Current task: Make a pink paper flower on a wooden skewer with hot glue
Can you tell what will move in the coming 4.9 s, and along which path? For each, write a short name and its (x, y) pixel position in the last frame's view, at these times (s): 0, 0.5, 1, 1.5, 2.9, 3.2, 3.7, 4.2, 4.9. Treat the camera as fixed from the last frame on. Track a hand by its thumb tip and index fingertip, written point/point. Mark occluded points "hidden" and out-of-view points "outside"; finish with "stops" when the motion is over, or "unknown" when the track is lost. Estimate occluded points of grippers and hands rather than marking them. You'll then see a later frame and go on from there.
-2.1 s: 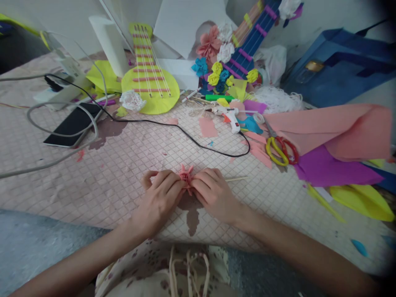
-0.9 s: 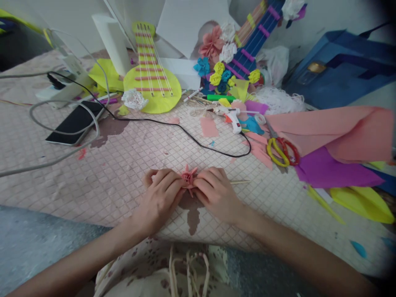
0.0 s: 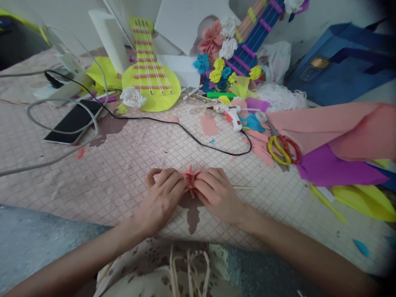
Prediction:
wooden skewer: (232, 186) (232, 185) (231, 182) (231, 182) (221, 186) (220, 187) (232, 182) (261, 143) hidden
right hand: (195, 189)/(194, 191) (195, 188)/(194, 190) (194, 192)/(199, 198) (195, 190)/(195, 191) (202, 188)/(203, 190) (202, 188)/(203, 191) (236, 184)/(233, 184) (259, 142)/(256, 140) (244, 122)/(245, 123)

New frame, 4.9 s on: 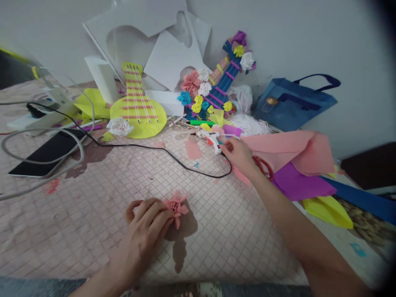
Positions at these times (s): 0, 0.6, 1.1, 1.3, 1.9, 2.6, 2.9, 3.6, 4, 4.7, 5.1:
white hot glue gun: (213, 139) (213, 130) (216, 173) (213, 192) (205, 198) (206, 199) (210, 197) (219, 185) (222, 183) (225, 180) (222, 153)
left hand: (172, 216)/(176, 219) (170, 218)/(175, 220) (169, 218)/(175, 217) (170, 219)/(177, 217) (171, 222)/(177, 217) (170, 222)/(177, 218) (170, 219)/(176, 216) (176, 213)/(174, 207) (174, 210)/(176, 201) (175, 212)/(175, 195) (174, 211)/(176, 196)
right hand: (223, 147)/(224, 148) (217, 141)/(220, 136) (220, 192)/(221, 190) (222, 212)/(224, 208) (216, 215)/(221, 212) (217, 216)/(218, 212) (220, 215)/(223, 212) (224, 203)/(222, 201) (224, 201)/(219, 197) (227, 197)/(218, 191) (220, 165)/(219, 168)

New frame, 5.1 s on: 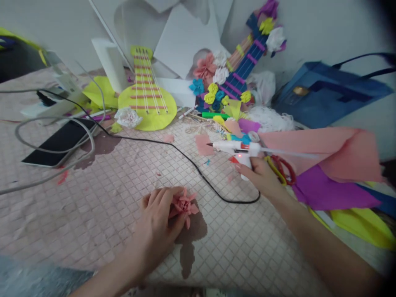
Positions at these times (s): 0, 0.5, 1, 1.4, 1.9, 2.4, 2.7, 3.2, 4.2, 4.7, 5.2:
pink paper flower: (184, 207) (184, 206) (185, 205) (187, 204) (188, 198) stops
white hot glue gun: (240, 151) (213, 125) (215, 126) stops
left hand: (182, 211)/(185, 195) (181, 210)/(184, 194) (181, 209)/(185, 194) (182, 208)/(190, 194) (183, 200)/(194, 189) (181, 202)/(193, 188) (184, 201)/(193, 188) (185, 201)/(194, 187) stops
right hand: (236, 164)/(233, 167) (212, 136)/(213, 133) (220, 135)/(221, 129) (218, 139)/(220, 132) (219, 139)/(222, 131) (227, 130)/(226, 129) (236, 141)/(233, 136) (208, 183)/(201, 178) (202, 200)/(197, 196) (203, 199)/(197, 196) (207, 198)/(199, 194)

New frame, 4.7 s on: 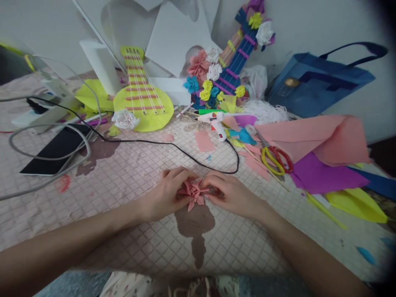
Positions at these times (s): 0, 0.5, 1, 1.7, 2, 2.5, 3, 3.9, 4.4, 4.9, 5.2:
pink paper flower: (195, 192) (195, 192) (194, 193) (193, 194) (192, 192) (188, 187) (183, 175) (181, 175) (186, 176) stops
wooden skewer: (264, 166) (264, 166) (264, 166) (264, 166) (264, 166) (264, 166) (254, 153) (199, 182) (197, 184) (196, 181) hidden
left hand: (193, 198)/(198, 182) (193, 198)/(199, 182) (192, 197)/(198, 178) (193, 206)/(180, 196) (186, 202)/(181, 202) (175, 183)/(175, 186) (170, 171)/(171, 172) (173, 179)/(177, 177) (182, 189)/(187, 186) stops
right hand: (208, 193)/(202, 191) (212, 191)/(204, 188) (207, 192)/(204, 194) (208, 195)/(206, 194) (204, 194)/(208, 196) (230, 168)/(233, 171) (256, 157)/(256, 157) (203, 185)/(197, 185) (199, 186)/(194, 187) stops

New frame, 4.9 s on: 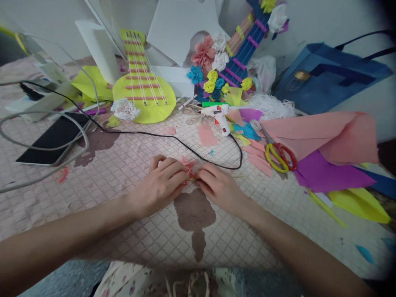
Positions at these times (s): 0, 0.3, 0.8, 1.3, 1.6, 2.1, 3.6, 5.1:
wooden skewer: (198, 176) hidden hidden hidden hidden hidden (225, 182) hidden

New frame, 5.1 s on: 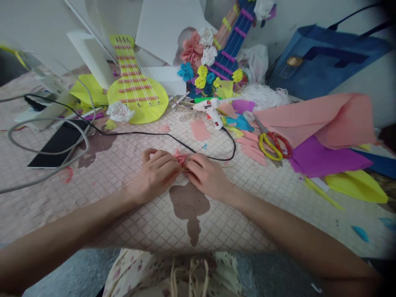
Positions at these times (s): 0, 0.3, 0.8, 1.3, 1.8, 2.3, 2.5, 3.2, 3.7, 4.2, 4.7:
pink paper flower: (181, 159) (180, 158) (179, 159) (179, 160) (179, 159) (178, 160) (178, 160) (178, 161) (178, 163) (178, 164) (178, 167)
left hand: (179, 170)/(180, 172) (176, 171)/(179, 169) (175, 170)/(177, 171) (177, 170)/(177, 172) (176, 170)/(177, 171) (176, 170)/(176, 172) (177, 171)/(175, 173) (176, 172)/(176, 174) (177, 174)/(175, 175) (176, 175)/(176, 177) (175, 176)/(174, 179)

